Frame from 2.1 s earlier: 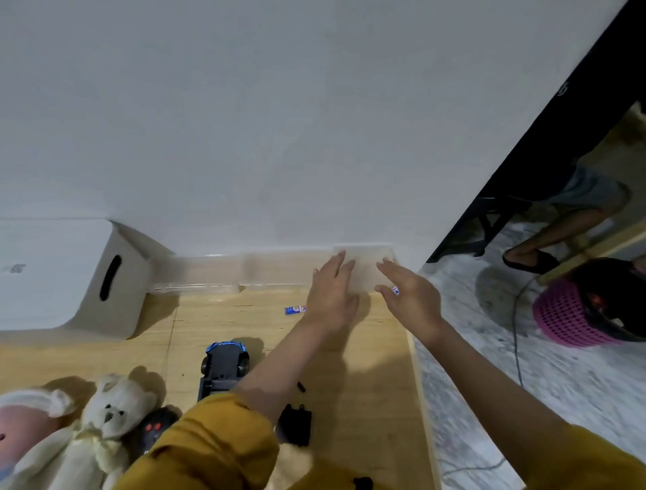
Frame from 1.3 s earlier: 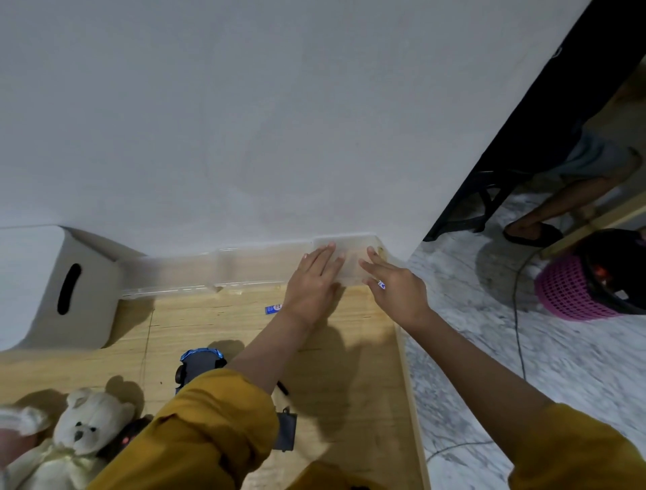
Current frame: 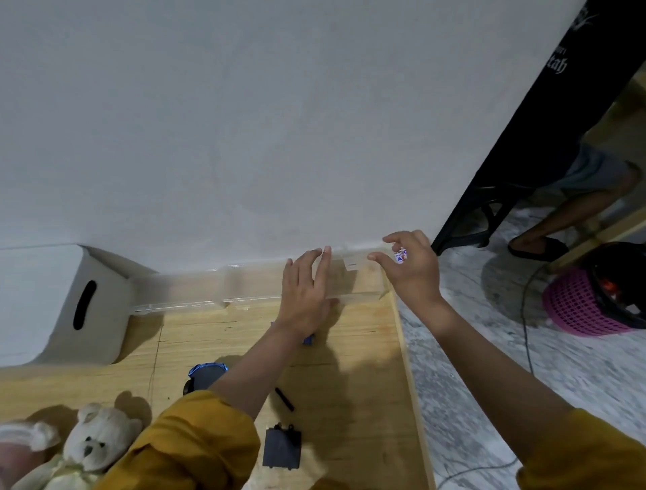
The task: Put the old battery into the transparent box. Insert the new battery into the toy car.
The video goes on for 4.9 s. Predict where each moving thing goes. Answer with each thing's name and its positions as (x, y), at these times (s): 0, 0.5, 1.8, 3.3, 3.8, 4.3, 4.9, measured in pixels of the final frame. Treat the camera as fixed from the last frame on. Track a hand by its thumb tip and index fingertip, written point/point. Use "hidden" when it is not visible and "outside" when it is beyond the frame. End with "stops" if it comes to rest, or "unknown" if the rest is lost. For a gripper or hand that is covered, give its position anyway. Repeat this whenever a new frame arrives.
blue and black toy car: (206, 376) (206, 376) (206, 376) (206, 376) (212, 418) (217, 418) (227, 401)
small transparent box lid: (358, 255) (349, 248) (344, 267) stops
bunch of blue and white batteries: (401, 256) (360, 274) (352, 291) stops
blue and white AA battery: (280, 324) (280, 324) (280, 324) (280, 324) (286, 331) (264, 357) (223, 381)
left hand: (338, 307)/(324, 251) (339, 312)/(317, 241) (333, 304)/(330, 268) (240, 385)/(225, 343) (217, 442)/(190, 390) (218, 445)/(194, 388) (240, 439)/(199, 372)
right hand: (370, 254)/(383, 242) (337, 276)/(355, 273) (356, 281)/(350, 265) (286, 347)/(281, 322) (287, 339)/(289, 327) (263, 358)/(266, 353) (226, 379)/(226, 376)

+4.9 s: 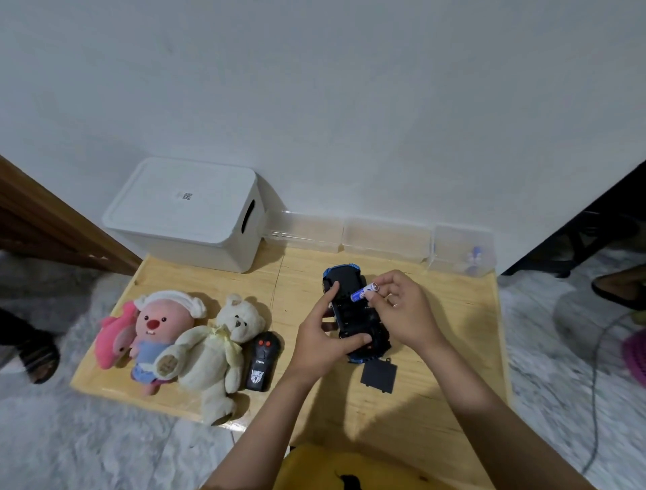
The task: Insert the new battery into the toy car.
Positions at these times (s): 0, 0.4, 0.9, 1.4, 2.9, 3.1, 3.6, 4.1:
blue and black toy car: (355, 313) (356, 308) (354, 300) (352, 298) (362, 302) (359, 303) (355, 299) (355, 297)
blue and white AA battery: (364, 292) (362, 291) (359, 284) (352, 284) (356, 289) (352, 291) (349, 288) (349, 286)
blue and white AA battery: hidden hidden hidden hidden (384, 295) (378, 296) (372, 300) (365, 295)
blue and white AA battery: hidden hidden hidden hidden (397, 305) (397, 300) (383, 304) hidden
left hand: (369, 341)/(341, 283) (365, 327)/(340, 277) (355, 316)/(339, 273) (361, 322)/(338, 270) (367, 332)/(349, 274) (368, 333)/(348, 275) (362, 327)/(340, 274) (364, 325)/(339, 271)
right hand: (366, 291)/(372, 286) (365, 287)/(372, 280) (361, 282)/(370, 277) (353, 284)/(362, 282) (360, 260)/(365, 295) (359, 283)/(353, 289) (357, 292)/(354, 285) (355, 285)/(372, 279)

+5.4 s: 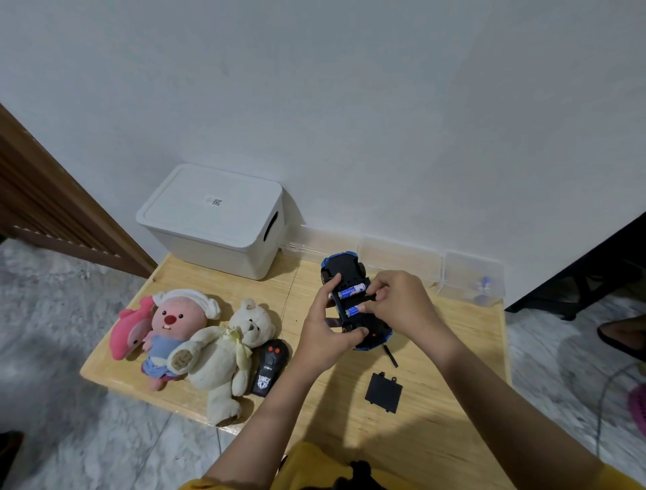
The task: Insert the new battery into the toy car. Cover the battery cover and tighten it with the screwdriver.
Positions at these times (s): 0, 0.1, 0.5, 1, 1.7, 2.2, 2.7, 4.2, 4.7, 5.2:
blue and black toy car: (353, 302) (354, 302) (355, 303) (355, 304) (357, 302) (356, 312) (344, 333) (326, 328) (320, 316) (321, 303)
black battery cover: (384, 392) (384, 392) (384, 392) (384, 392) (384, 392) (384, 392) (384, 392) (327, 324) (320, 312) (322, 298)
blue and white AA battery: (352, 291) (352, 292) (351, 293) (351, 295) (350, 290) (349, 301) (344, 322) hidden hidden hidden
blue and white AA battery: (354, 310) (356, 311) (357, 312) (359, 312) (358, 309) (355, 321) (347, 341) hidden hidden hidden
blue and white AA battery: hidden hidden (368, 286) (354, 298) (353, 300) (352, 311) (346, 331) hidden hidden hidden
left hand: (362, 332)/(344, 277) (364, 333)/(343, 277) (366, 334)/(345, 278) (368, 332)/(348, 277) (363, 329)/(351, 270) (356, 342)/(352, 282) (342, 364)/(339, 307) (319, 350)/(326, 298) (312, 336)/(318, 286) (315, 324)/(321, 273)
right hand: (358, 306)/(368, 298) (362, 300)/(369, 291) (357, 300)/(365, 272) (358, 302)/(348, 289) (352, 302)/(350, 297) (349, 308)/(346, 306) (385, 353)/(386, 338) (343, 325)/(346, 314) (335, 312)/(336, 302) (340, 299)/(340, 290)

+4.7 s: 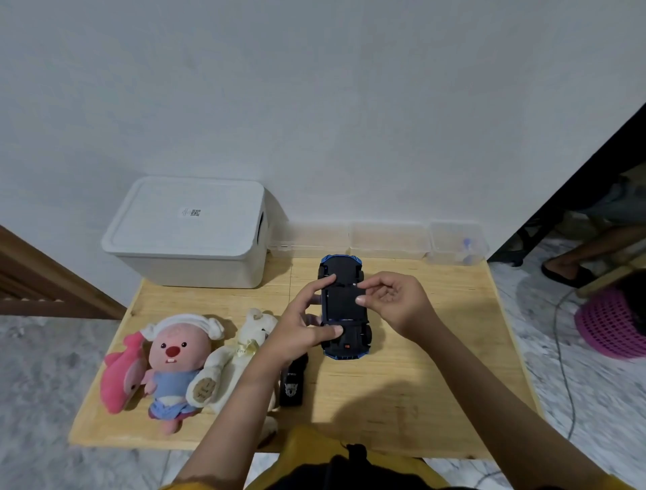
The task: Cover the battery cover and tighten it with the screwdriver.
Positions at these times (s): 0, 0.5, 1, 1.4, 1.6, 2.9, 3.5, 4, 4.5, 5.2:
blue and black toy car: (344, 306) (343, 293) (346, 292) (342, 282) (342, 279) (339, 278) (338, 275) (343, 290) (339, 296) (345, 282)
black battery cover: (344, 302) (343, 288) (345, 288) (342, 277) (341, 275) (340, 273) (339, 272) (343, 287) (342, 292) (348, 275)
small black screwdriver: (402, 328) (402, 328) (402, 328) (402, 328) (402, 328) (402, 328) (402, 328) (401, 326) (399, 325) (395, 264)
left hand: (342, 328)/(335, 277) (342, 315)/(335, 264) (343, 313)/(340, 263) (340, 304)/(336, 253) (341, 301)/(338, 250) (339, 298)/(332, 249) (331, 271)/(330, 247) (332, 285)/(340, 263) (329, 290)/(336, 266) (336, 277)/(339, 245)
right hand: (357, 299)/(358, 288) (359, 285)/(358, 276) (358, 283)/(358, 275) (356, 271)/(355, 266) (355, 268)/(353, 262) (355, 266)/(353, 258) (349, 264)/(347, 255) (352, 282)/(358, 277) (401, 334)/(412, 325) (394, 270)/(395, 263)

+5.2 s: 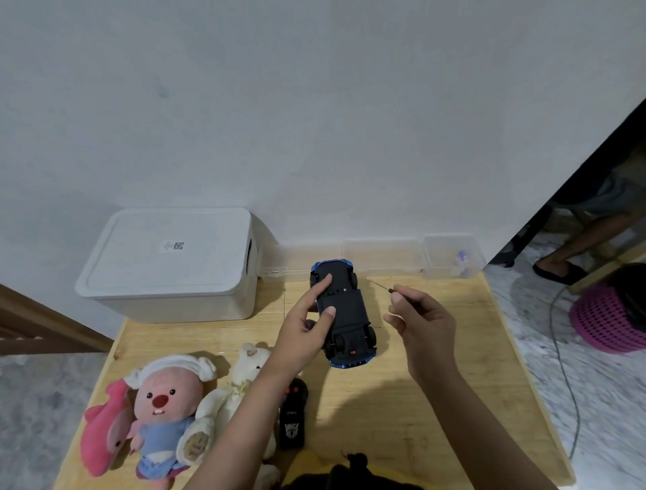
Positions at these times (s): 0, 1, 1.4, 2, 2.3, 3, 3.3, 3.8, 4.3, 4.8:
small black screwdriver: (394, 292) (382, 281) (379, 282) (378, 281) (379, 279) (368, 272) (366, 262) (359, 259) stops
right hand: (393, 298)/(393, 291) (382, 282)/(377, 278) (378, 282)/(373, 279) (377, 281)/(371, 279) (378, 280)/(372, 278) (365, 274)/(362, 269) (364, 266)/(369, 244) (362, 257)/(363, 229) (358, 256)/(360, 233) (359, 255)/(362, 240)

